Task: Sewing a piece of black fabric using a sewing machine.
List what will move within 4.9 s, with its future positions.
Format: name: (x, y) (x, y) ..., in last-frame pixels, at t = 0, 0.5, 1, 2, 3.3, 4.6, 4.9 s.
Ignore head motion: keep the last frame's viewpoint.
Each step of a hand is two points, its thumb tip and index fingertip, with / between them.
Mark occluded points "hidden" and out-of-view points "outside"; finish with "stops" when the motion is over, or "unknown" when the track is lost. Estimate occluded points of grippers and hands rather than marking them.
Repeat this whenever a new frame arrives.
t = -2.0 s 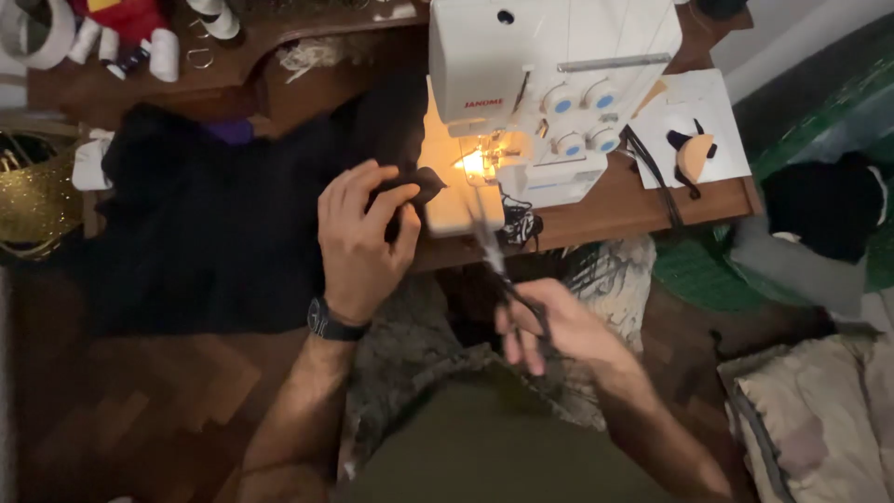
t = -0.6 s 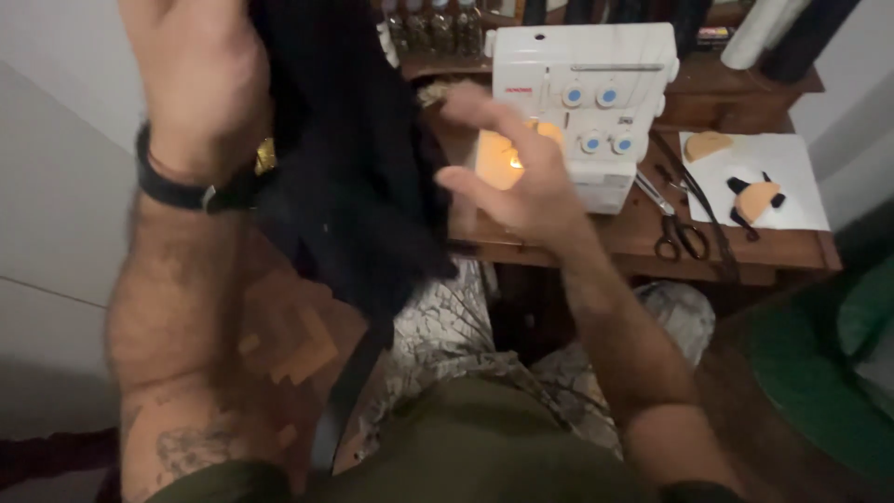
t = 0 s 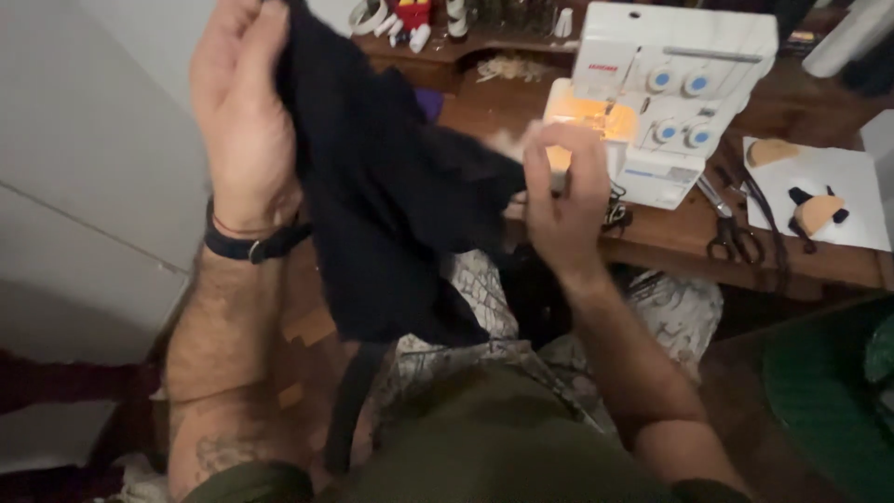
black fabric garment: (391, 189) (379, 214) (380, 227) (487, 303) (473, 130) (524, 287) (531, 297)
left hand: (273, 12)/outside (251, 32)/(276, 74) (207, 60)/(233, 97) (471, 165)/(463, 122) (422, 21)/(429, 25) (469, 365)/(468, 356) (463, 378)/(460, 366)
right hand: (535, 154)/(538, 144) (441, 255)/(456, 215) (514, 220)/(508, 212) (602, 170)/(598, 164) (640, 75)/(648, 98) (555, 309)/(539, 281) (535, 302)/(514, 290)

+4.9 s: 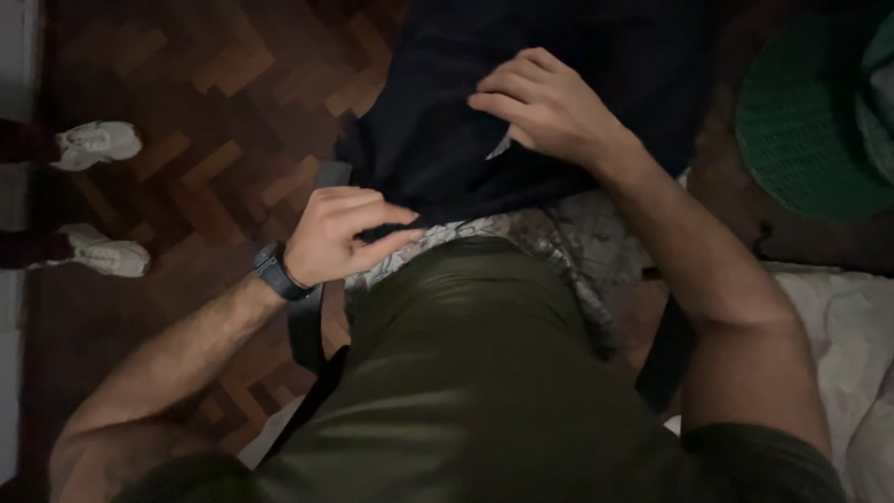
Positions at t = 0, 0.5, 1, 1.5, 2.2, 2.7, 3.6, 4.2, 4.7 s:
black fabric garment: (503, 112) (506, 107) (525, 107) (531, 103) (541, 112) (527, 121) (521, 109) (514, 112) (509, 114)
left hand: (415, 234)/(410, 219) (423, 240)/(419, 231) (418, 191)/(416, 183) (398, 140)/(413, 116) (403, 206)/(404, 194) (423, 249)/(423, 230) (415, 232)/(417, 219) (403, 224)/(403, 220) (425, 246)/(418, 211)
right hand: (506, 113)/(478, 98) (524, 81)/(527, 71) (542, 41)/(541, 40) (542, 31)/(555, 35) (587, 45)/(588, 49) (548, 66)/(548, 58) (456, 233)/(442, 217) (451, 228)/(438, 210) (443, 210)/(447, 207)

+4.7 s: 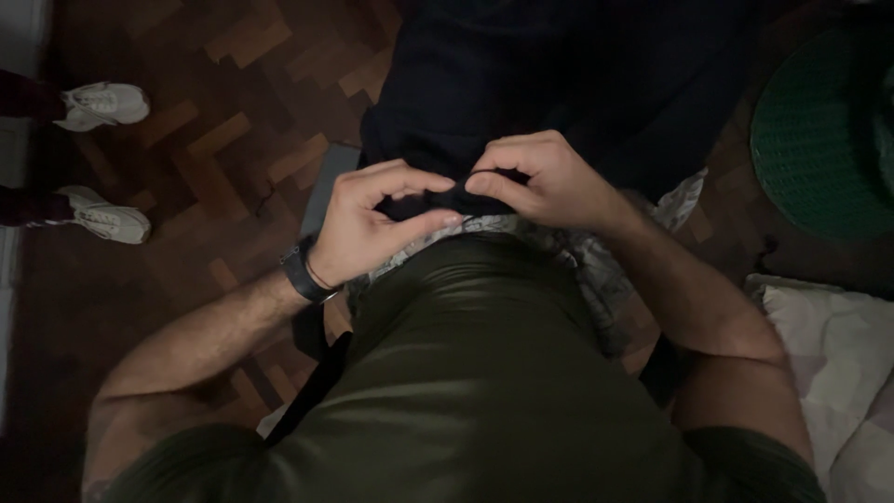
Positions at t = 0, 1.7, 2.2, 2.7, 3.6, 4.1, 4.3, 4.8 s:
black fabric garment: (552, 91) hidden hidden (606, 410) (615, 325) (585, 321) (589, 321) (573, 336)

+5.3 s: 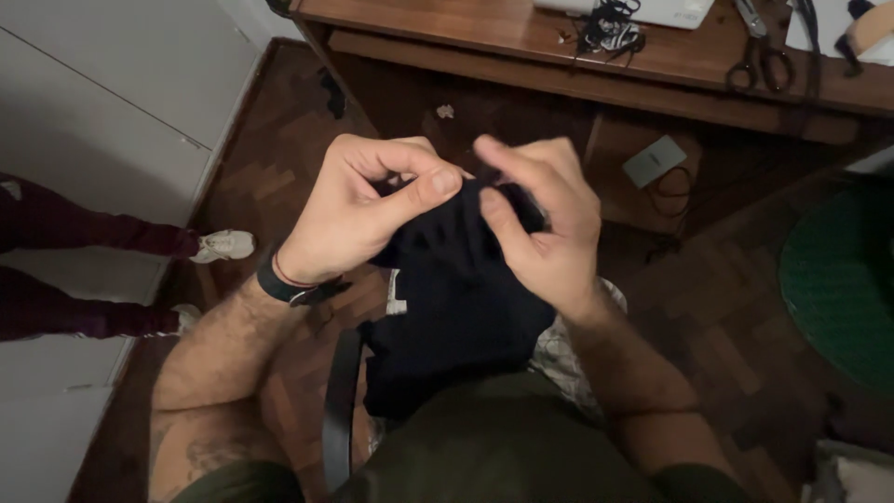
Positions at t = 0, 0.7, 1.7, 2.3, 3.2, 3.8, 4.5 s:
black fabric garment: (450, 300) (430, 306) (388, 299) (384, 282) (376, 317) (408, 325) (475, 359)
left hand: (448, 182)/(458, 187) (437, 219)/(445, 191) (443, 229)/(457, 223) (464, 247)/(473, 234) (501, 348)/(527, 345) (593, 331)/(613, 325) (677, 382)/(702, 380)
right hand: (483, 192)/(486, 152) (478, 185)/(482, 186) (557, 209)/(552, 225) (561, 257)/(558, 260) (544, 351)/(564, 353) (543, 350)/(579, 347) (571, 331)/(595, 330)

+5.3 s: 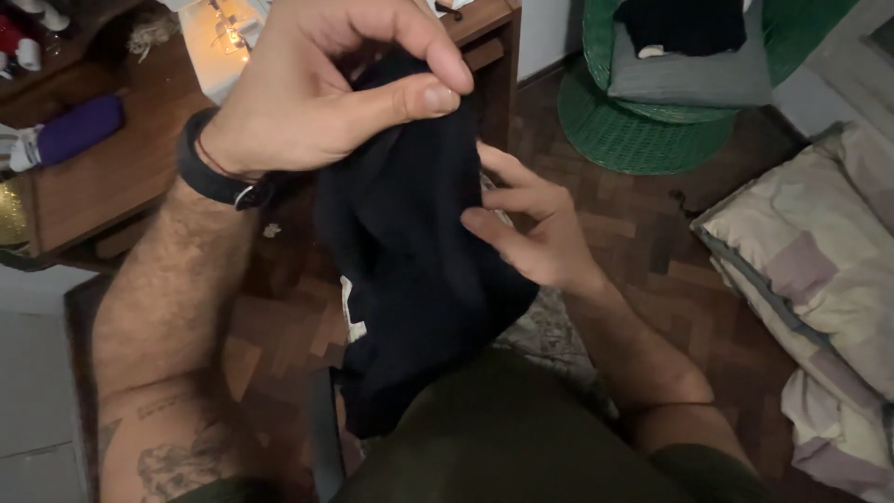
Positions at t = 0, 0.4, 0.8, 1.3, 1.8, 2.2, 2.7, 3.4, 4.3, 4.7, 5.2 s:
black fabric garment: (419, 245) (445, 245) (499, 261) (512, 267) (484, 294) (472, 278) (483, 275) (495, 270) (493, 283) (508, 317) (502, 307)
left hand: (435, 93)/(445, 82) (460, 82)/(458, 76) (565, 112)/(572, 107) (639, 200)/(646, 193) (637, 252)/(649, 251) (606, 257)/(618, 250) (595, 274)/(610, 261) (611, 272)/(644, 257) (628, 275)/(668, 268) (528, 292)/(538, 252) (528, 233)/(541, 219)
right hand: (470, 215)/(457, 202) (528, 197)/(537, 184) (596, 256)/(615, 250) (604, 311)/(619, 315) (557, 365)/(576, 370) (583, 375)/(607, 374) (558, 393)/(584, 393) (571, 377)/(615, 374) (601, 387)/(598, 380) (610, 400)/(602, 393) (587, 383)/(596, 379)

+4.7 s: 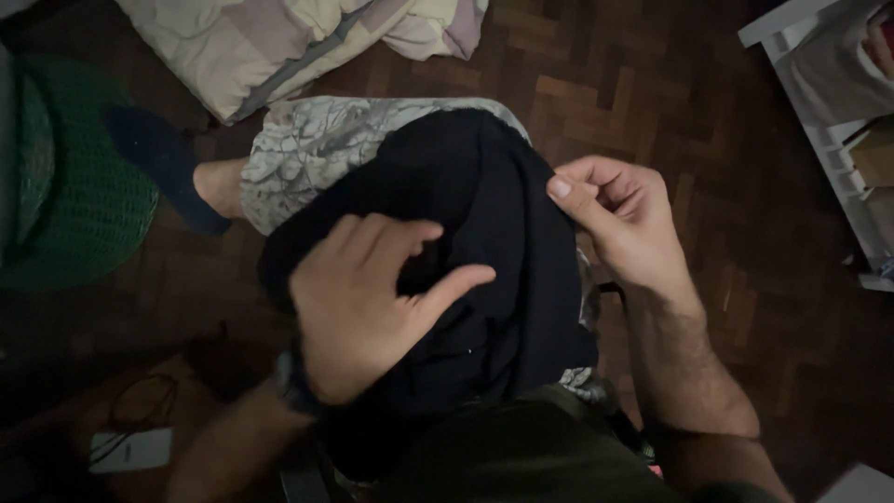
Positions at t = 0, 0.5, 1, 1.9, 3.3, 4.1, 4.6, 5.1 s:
black fabric garment: (461, 272) (452, 280) (454, 322) (461, 308) (467, 326) (457, 311) stops
left hand: (472, 256)/(428, 239) (382, 244)/(366, 226) (490, 245)/(496, 220) (449, 262)/(433, 252) (515, 197)/(518, 162) (505, 210)/(494, 180) (504, 216)/(492, 184) (500, 208)/(492, 187)
right hand: (561, 183)/(548, 189) (544, 203)/(538, 193) (539, 213)/(536, 216) (530, 251)/(523, 220) (525, 223)/(519, 213) (541, 209)/(534, 208) (516, 223)/(518, 203) (527, 213)/(529, 200)

